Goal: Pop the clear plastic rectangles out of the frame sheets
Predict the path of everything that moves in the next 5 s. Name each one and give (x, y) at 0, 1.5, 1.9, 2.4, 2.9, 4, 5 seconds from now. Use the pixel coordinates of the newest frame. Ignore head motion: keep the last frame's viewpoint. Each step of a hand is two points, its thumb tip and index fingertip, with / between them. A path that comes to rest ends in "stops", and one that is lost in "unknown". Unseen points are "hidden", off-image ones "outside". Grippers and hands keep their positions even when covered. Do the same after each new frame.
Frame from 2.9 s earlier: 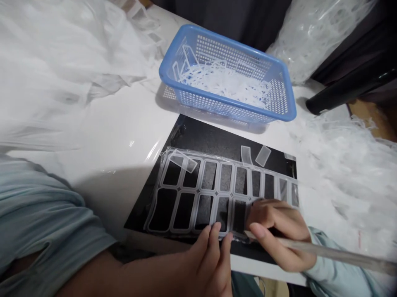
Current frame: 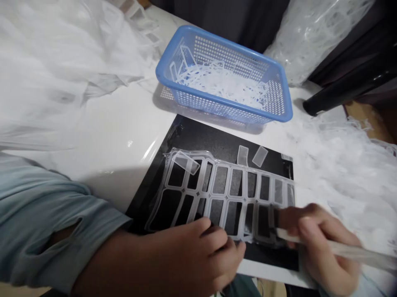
long thin metal picking tool: hidden (360, 223) (346, 251) (355, 267) (394, 220) (350, 234) (382, 250)
translucent plastic frame sheets: (225, 198) (220, 200) (219, 201) (218, 200) (216, 201) (221, 205) (223, 213)
left hand: (220, 277)/(238, 256) (217, 265)/(228, 249) (216, 269)/(230, 256) (216, 266)/(229, 254) (215, 266)/(229, 254) (213, 260)/(243, 249) (215, 265)/(242, 250)

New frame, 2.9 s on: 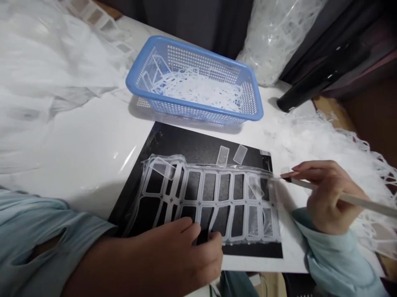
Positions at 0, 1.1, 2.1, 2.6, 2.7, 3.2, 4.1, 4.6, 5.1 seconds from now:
long thin metal picking tool: (344, 198) (314, 216) (338, 226) (350, 213) (341, 223) (311, 232) (339, 213) (335, 217) (333, 227)
translucent plastic frame sheets: (202, 203) (206, 207) (208, 214) (207, 215) (207, 215) (207, 216) stops
clear plastic rectangle: hidden (259, 176) (261, 170) (263, 166) stops
clear plastic rectangle: hidden hidden (271, 178) (252, 169) (247, 167) stops
left hand: (202, 268)/(217, 254) (202, 262)/(229, 246) (202, 267)/(228, 247) (200, 262)/(225, 248) (201, 266)/(224, 249) (202, 269)/(221, 250) (200, 259)/(216, 243) (198, 256)/(234, 238) (199, 262)/(229, 242)
right hand: (332, 174)/(294, 179) (254, 206)/(262, 210) (282, 182)/(280, 182) (301, 185)/(308, 187) (286, 211)/(288, 212) (258, 247)/(256, 243) (302, 197)/(292, 191) (287, 219)/(275, 218) (284, 221)/(271, 209)

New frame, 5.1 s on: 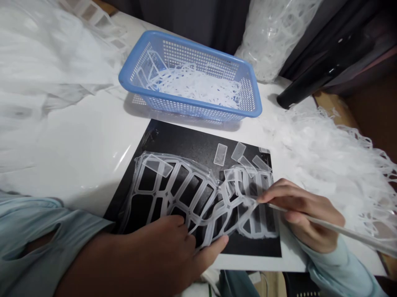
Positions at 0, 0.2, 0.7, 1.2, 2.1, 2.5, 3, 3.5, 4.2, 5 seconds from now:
long thin metal picking tool: (332, 226) (334, 225) (329, 254) (286, 260) (310, 227) (300, 221) (300, 229) (312, 234) (323, 228) (343, 249)
translucent plastic frame sheets: (203, 218) (203, 218) (201, 218) (202, 218) (201, 200) stops
left hand: (196, 261)/(226, 241) (195, 262)/(226, 241) (196, 259)/(226, 240) (193, 256)/(226, 242) (207, 296)/(217, 265) (216, 254)/(217, 240) (215, 251)/(227, 215) (213, 249)/(225, 221) (214, 245)/(227, 227) (213, 252)/(230, 229)
right hand: (282, 219)/(268, 208) (290, 216)/(277, 205) (284, 265)/(254, 242) (237, 239)/(250, 252) (262, 200)/(262, 187) (251, 208)/(251, 205) (252, 209)/(244, 207) (257, 203)/(252, 201) (267, 215)/(267, 217) outside

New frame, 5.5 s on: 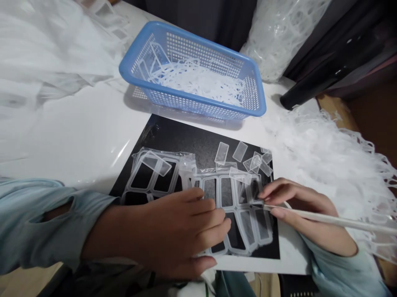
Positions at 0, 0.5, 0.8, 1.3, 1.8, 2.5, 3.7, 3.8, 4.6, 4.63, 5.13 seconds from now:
long thin metal picking tool: (326, 219) (302, 220) (305, 230) (295, 259) (304, 245) (317, 227) (343, 217) (345, 217) (306, 241) (306, 242) (303, 244)
left hand: (215, 261)/(227, 226) (217, 253)/(236, 213) (218, 245)/(236, 211) (216, 243)/(235, 211) (216, 243)/(235, 212) (211, 247)/(220, 237) (212, 246)/(220, 233) (215, 244)/(222, 226) (214, 236)/(227, 226) stops
right hand: (269, 207)/(271, 209) (252, 214)/(249, 212) (252, 213)/(249, 214) (252, 221)/(241, 218) unknown

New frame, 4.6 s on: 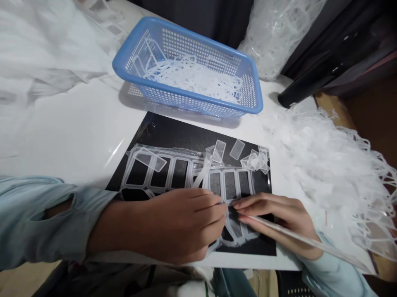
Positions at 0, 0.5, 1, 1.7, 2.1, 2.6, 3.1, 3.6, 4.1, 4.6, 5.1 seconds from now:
long thin metal picking tool: (301, 238) (298, 240) (296, 233) (296, 237) (296, 239) (292, 216) (289, 205) (289, 206) (298, 213) (316, 227) (290, 198)
right hand: (245, 222)/(241, 218) (244, 225)/(239, 223) (245, 226)/(242, 221) (245, 224)/(243, 223) (245, 224)/(241, 223) (244, 222)/(242, 220) (243, 219)/(242, 217) (243, 219)/(243, 217) (256, 250)/(253, 243) outside/(297, 276) (250, 213)/(251, 208)

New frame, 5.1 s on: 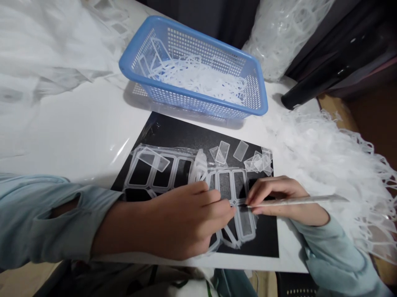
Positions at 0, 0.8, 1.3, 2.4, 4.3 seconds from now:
long thin metal picking tool: (295, 200) (298, 204) (302, 207) (291, 197) hidden
left hand: (213, 229)/(227, 217) (213, 228)/(231, 215) (212, 225)/(221, 220) (212, 224)/(217, 220) (212, 228)/(230, 213)
right hand: (253, 214)/(255, 210) (253, 213)/(256, 213) (254, 212)/(259, 215) (254, 227)/(254, 221) unknown

